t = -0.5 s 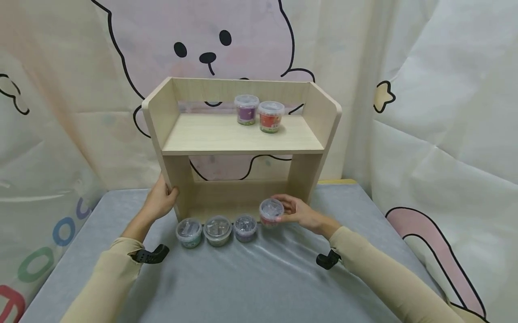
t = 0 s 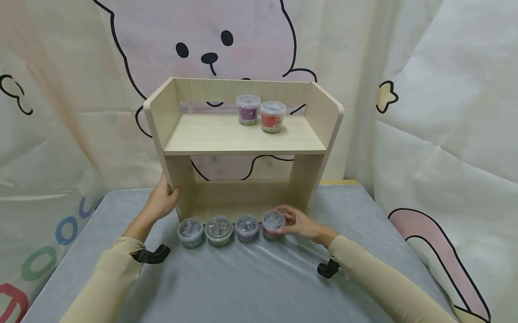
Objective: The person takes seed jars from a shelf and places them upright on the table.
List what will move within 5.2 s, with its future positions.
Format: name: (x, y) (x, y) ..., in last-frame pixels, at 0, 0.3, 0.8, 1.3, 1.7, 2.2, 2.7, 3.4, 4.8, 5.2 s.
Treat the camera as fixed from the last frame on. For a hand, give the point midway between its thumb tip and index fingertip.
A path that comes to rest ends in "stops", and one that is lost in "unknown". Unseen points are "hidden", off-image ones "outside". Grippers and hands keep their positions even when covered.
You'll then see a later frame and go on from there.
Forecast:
right hand: (278, 223) (277, 226) (280, 218) (285, 206) (279, 196) (285, 161) (296, 114) (284, 104) (277, 111) (275, 111)

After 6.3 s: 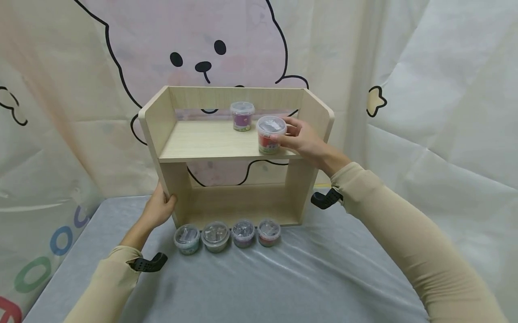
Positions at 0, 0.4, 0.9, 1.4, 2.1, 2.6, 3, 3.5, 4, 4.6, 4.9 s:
clear seed jar with orange-red label: (271, 135) (277, 140) (286, 161) (290, 183) (293, 212) (293, 223) (293, 230) stops
right hand: (276, 128) (283, 134) (292, 158) (297, 182) (299, 212) (300, 223) (300, 230) (299, 232) (304, 224) (303, 211) (293, 204)

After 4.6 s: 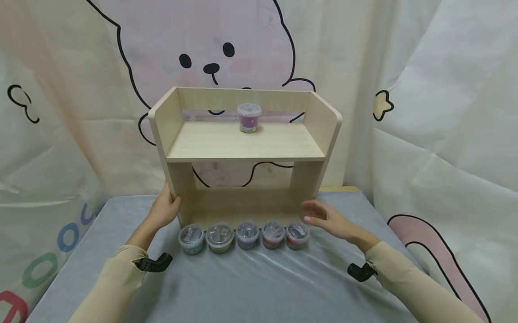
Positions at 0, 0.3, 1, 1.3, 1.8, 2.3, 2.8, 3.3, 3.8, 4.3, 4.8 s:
right hand: (308, 213) (299, 206) (281, 185) (273, 165) (266, 123) (258, 111) (254, 108) (253, 109) (250, 111) (250, 113) (257, 111)

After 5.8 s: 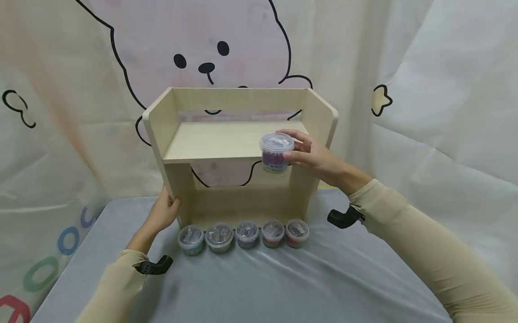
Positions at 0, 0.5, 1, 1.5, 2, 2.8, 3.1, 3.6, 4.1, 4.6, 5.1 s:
clear seed jar with purple label: (276, 153) (294, 172) (305, 191) (313, 203) (319, 210) (322, 223) (321, 226) (321, 229) stops
right hand: (283, 144) (302, 166) (314, 186) (322, 199) (327, 206) (331, 221) (330, 223) (329, 227) (329, 228) (329, 227) (329, 217)

